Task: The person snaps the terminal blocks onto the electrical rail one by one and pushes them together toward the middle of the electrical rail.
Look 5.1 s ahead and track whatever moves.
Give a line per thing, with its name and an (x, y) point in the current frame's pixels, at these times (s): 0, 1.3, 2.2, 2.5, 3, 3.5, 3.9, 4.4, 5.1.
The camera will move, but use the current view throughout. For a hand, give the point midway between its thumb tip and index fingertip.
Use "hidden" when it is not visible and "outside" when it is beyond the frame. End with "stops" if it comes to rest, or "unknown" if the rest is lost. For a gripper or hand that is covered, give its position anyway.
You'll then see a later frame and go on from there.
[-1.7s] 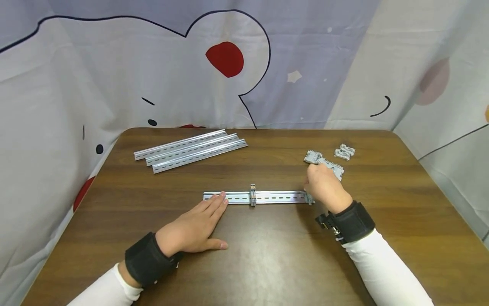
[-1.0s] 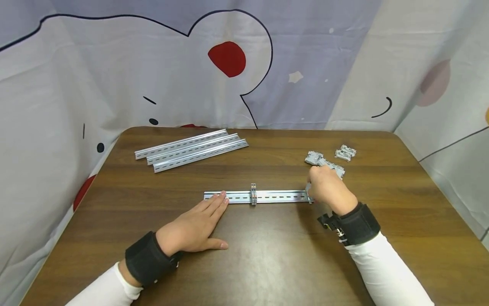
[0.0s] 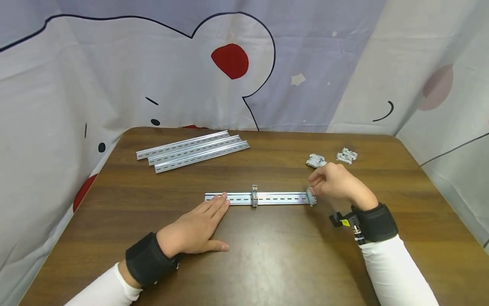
slotted metal DIN rail: (261, 198) (261, 198) (261, 198) (261, 198) (261, 198) (261, 198) (261, 198) (261, 198) (268, 179)
pair of gray terminal blocks: (254, 196) (254, 196) (254, 196) (254, 196) (254, 196) (254, 196) (254, 196) (254, 196) (262, 176)
gray terminal block: (311, 196) (295, 196) (266, 196) (261, 196) (259, 196) (258, 195) (258, 195) (258, 196) (265, 176)
right hand: (306, 187) (292, 190) (265, 190) (259, 190) (256, 191) (258, 191) (295, 186) (307, 193) (310, 176)

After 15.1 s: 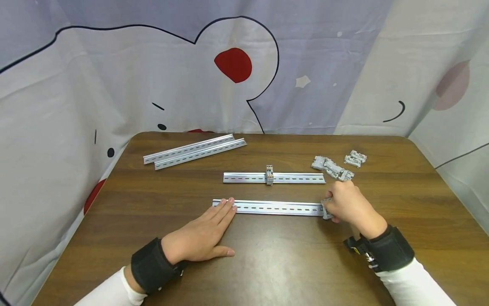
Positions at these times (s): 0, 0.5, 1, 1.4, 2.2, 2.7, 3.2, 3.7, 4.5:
gray terminal block: (326, 209) (323, 208) (323, 209) (325, 208) (307, 208) (289, 206) (271, 206) (268, 206) (266, 205)
right hand: (325, 202) (321, 201) (316, 203) (320, 201) (304, 202) (286, 201) (268, 200) (265, 200) (270, 194)

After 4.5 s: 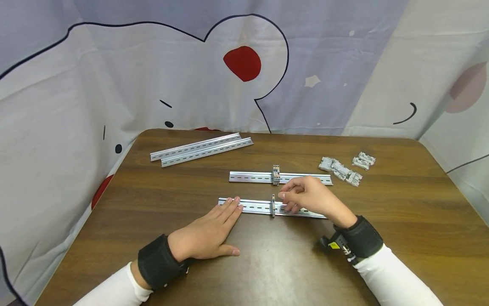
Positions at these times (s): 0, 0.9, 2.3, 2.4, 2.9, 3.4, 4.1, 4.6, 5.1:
gray terminal block: (354, 178) (354, 178) (360, 179) (361, 179) (360, 184) (359, 188) (347, 200) (337, 209) (334, 211)
right hand: (276, 195) (328, 164) (355, 179) (355, 179) (355, 179) (352, 184) (339, 195) (331, 204) (328, 205)

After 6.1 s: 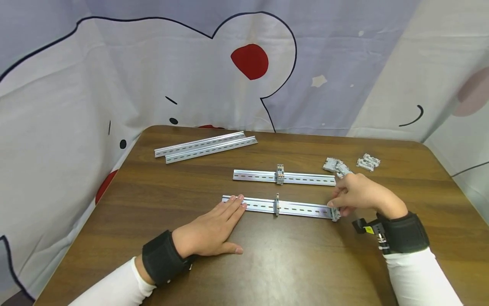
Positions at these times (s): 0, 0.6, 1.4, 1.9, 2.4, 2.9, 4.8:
gray terminal block: (335, 212) (335, 211) (313, 208) (294, 206) (282, 204) stops
right hand: (326, 203) (332, 204) (309, 203) (293, 201) (280, 199) (276, 199) (315, 175)

